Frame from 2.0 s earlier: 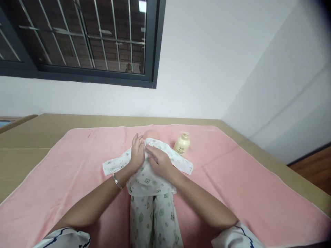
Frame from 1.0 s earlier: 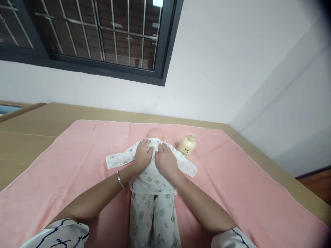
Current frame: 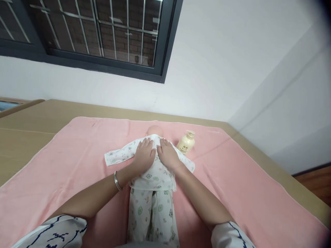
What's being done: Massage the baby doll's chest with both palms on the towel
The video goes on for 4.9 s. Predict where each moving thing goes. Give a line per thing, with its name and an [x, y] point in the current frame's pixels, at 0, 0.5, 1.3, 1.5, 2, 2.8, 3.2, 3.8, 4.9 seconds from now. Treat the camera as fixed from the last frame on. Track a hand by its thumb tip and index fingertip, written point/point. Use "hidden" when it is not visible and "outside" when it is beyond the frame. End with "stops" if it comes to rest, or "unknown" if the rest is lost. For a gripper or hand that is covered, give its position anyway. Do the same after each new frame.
right hand: [158, 146]/[159, 139] [157, 145]/[158, 139] [160, 144]/[160, 139] [156, 151]/[157, 144] [157, 149]/[157, 143] [158, 145]/[157, 139] [154, 151]/[155, 143] [156, 149]/[154, 144] [157, 146]/[158, 139]

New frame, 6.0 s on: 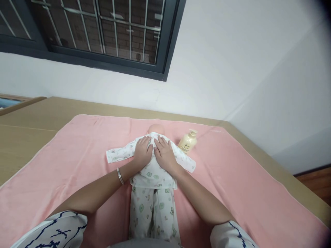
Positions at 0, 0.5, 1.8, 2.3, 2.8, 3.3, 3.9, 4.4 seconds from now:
left hand: [150, 144]/[153, 137] [164, 152]/[165, 147] [148, 125]/[167, 125] [162, 150]/[181, 158] [162, 150]/[169, 143] [147, 129]/[150, 123] [149, 141]/[153, 137] [149, 142]/[151, 137]
right hand: [156, 147]/[154, 138] [175, 145]/[172, 134] [144, 168]/[150, 142] [148, 170]/[153, 139] [146, 183]/[138, 160] [149, 155]/[147, 143] [152, 154]/[150, 144] [152, 154]/[152, 143]

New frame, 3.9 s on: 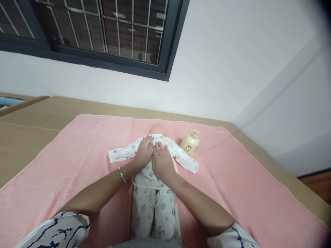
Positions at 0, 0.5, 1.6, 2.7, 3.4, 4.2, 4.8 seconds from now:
left hand: [152, 141]/[156, 137] [151, 142]/[153, 138] [154, 144]/[153, 137] [156, 145]/[155, 137] [153, 144]/[154, 137] [153, 144]/[153, 136] [159, 154]/[160, 143]
right hand: [155, 154]/[153, 144] [154, 154]/[155, 143] [158, 150]/[159, 140] [159, 147]/[159, 139] [157, 151]/[156, 142] [159, 151]/[156, 141] [164, 143]/[161, 136]

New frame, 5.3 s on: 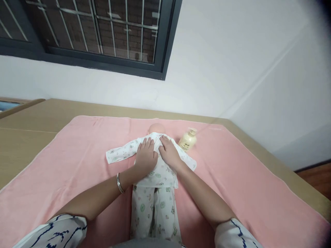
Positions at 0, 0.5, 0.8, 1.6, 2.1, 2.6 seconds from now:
left hand: [153, 152]/[154, 140] [153, 148]/[152, 138] [151, 144]/[151, 137] [150, 144]/[152, 138] [151, 145]/[152, 138] [170, 154]/[172, 146]
right hand: [161, 146]/[159, 137] [160, 147]/[157, 138] [156, 152]/[155, 140] [158, 146]/[156, 136] [157, 146]/[155, 135] [183, 134]/[182, 121]

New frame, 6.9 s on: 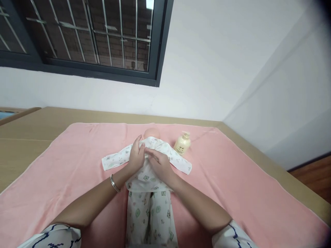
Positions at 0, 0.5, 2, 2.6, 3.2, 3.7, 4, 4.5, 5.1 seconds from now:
left hand: [144, 143]/[144, 136] [143, 149]/[147, 143] [150, 155]/[152, 148] [149, 154]/[151, 146] [148, 150]/[149, 143] [148, 150]/[149, 143] [150, 154]/[151, 146] [149, 151]/[149, 143] [149, 152]/[149, 144]
right hand: [150, 157]/[143, 150] [152, 152]/[154, 143] [156, 148]/[156, 141] [154, 149]/[154, 142] [153, 155]/[150, 148] [151, 158]/[149, 149] [154, 149]/[154, 144] [153, 152]/[152, 144] [152, 151]/[152, 142]

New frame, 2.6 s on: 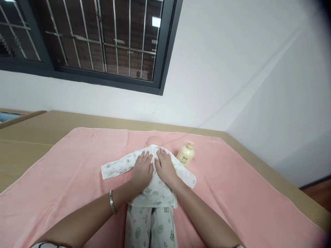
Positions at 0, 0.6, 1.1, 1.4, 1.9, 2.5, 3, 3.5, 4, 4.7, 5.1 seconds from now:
right hand: [157, 158]/[156, 150] [155, 164]/[153, 157] [153, 168]/[151, 158] [157, 158]/[156, 152] [155, 161]/[155, 152] [155, 160]/[155, 150] [159, 158]/[156, 151] [159, 158]/[157, 153] [155, 162]/[152, 155] [155, 160]/[154, 151] [155, 159]/[155, 150]

